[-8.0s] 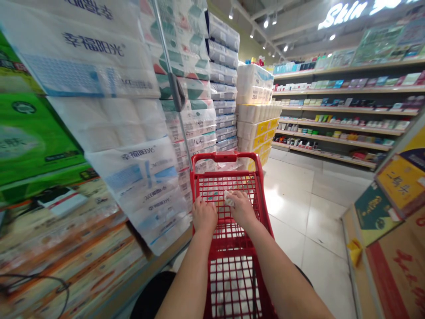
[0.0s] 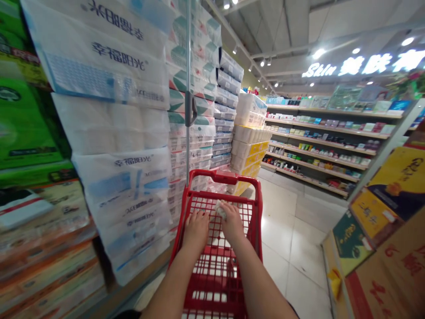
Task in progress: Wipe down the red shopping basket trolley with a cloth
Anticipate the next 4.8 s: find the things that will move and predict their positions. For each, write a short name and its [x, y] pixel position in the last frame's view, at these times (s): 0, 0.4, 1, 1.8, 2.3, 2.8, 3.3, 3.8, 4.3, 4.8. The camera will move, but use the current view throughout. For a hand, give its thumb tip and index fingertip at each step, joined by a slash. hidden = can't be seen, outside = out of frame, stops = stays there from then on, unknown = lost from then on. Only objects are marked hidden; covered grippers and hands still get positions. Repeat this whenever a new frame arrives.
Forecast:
small white cloth: [220, 209] [217, 210] [219, 205] [215, 208] [228, 202] [226, 204] [226, 203] [224, 202] [229, 214] [233, 211]
red shopping basket trolley: [218, 264] [219, 266] [220, 263] [220, 263] [220, 264] [221, 263] [220, 263] [224, 262] [228, 263] [220, 260]
right hand: [225, 222]/[217, 206] [223, 219]/[215, 205] [221, 216]/[214, 205] [222, 217]/[212, 206] [230, 214]/[223, 201] [228, 215]/[222, 202] [228, 214]/[229, 199] [229, 213]/[222, 201] [238, 225]/[227, 211] [233, 218]/[232, 205]

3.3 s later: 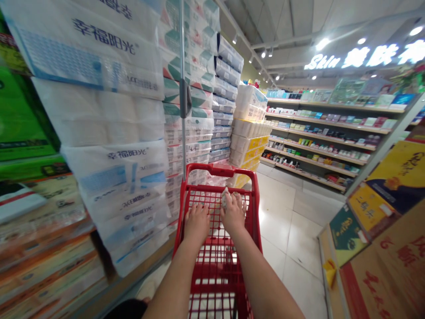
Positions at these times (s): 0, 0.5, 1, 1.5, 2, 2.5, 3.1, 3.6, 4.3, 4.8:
small white cloth: [224, 197] [222, 196] [228, 207] [231, 205] [233, 204] [231, 209] [224, 218] [222, 217] [223, 216] [225, 213]
right hand: [226, 207]/[227, 193] [227, 206]/[220, 195] [236, 218]/[225, 205] [231, 211]/[230, 199] [234, 209]/[236, 194] [230, 213]/[230, 204] [231, 209]/[230, 201] [219, 228]/[223, 203] [228, 216]/[224, 204] [230, 214]/[225, 202]

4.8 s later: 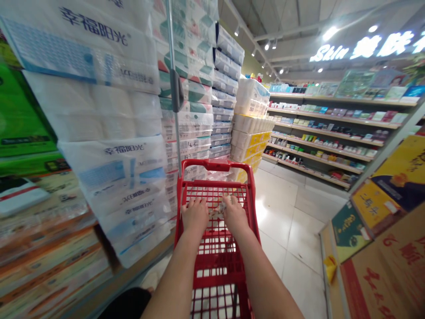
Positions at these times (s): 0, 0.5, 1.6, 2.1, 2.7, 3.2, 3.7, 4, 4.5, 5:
small white cloth: [222, 208] [224, 204] [224, 203] [219, 210] [223, 208] [220, 209] [221, 210] [223, 209] [220, 217] [234, 200]
left hand: [206, 203]/[206, 201] [212, 216]/[210, 202] [207, 215]/[210, 201] stops
right hand: [227, 209]/[223, 197] [232, 203]/[229, 193] [226, 206]/[220, 202] [222, 211]/[216, 207] [225, 209]/[221, 201] [222, 212]/[218, 203] [225, 214]/[220, 208] [225, 214]/[223, 209] [221, 219]/[220, 216] [235, 204]/[231, 199]

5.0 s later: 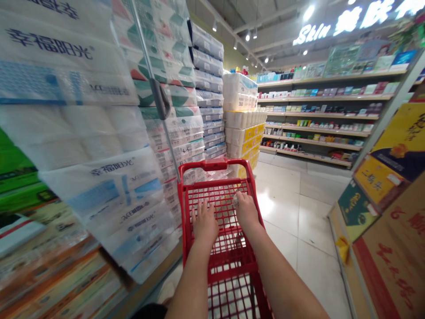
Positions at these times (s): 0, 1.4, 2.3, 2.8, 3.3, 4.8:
small white cloth: [236, 199] [230, 192] [229, 186] [223, 189] [223, 189] [227, 219]
right hand: [237, 204]/[232, 199] [233, 194]/[230, 185] [231, 193]/[228, 183] [230, 199]/[219, 190] [222, 197]/[218, 192] [232, 225]/[224, 225]

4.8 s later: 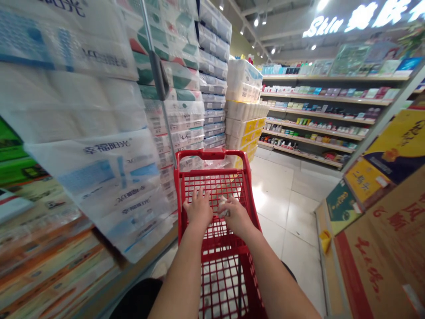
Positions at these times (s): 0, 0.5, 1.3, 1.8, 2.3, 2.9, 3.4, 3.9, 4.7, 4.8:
small white cloth: [223, 207] [221, 207] [220, 202] [217, 203] [219, 204] [220, 205] [215, 207] [217, 219] [208, 226] [209, 230]
left hand: [207, 206]/[209, 192] [208, 204]/[209, 191] [206, 204]/[209, 192] [207, 205]/[209, 192] [198, 223]/[204, 203] [198, 216]/[206, 203] [203, 210]/[210, 200] [201, 215]/[210, 201] stops
right hand: [228, 213]/[220, 212] [222, 216]/[218, 198] [219, 209]/[218, 193] [219, 209]/[218, 195] [221, 209]/[219, 195] [222, 209]/[220, 195] [216, 214]/[208, 208] [217, 230]/[211, 217] [214, 243]/[202, 232] [214, 241]/[204, 234]

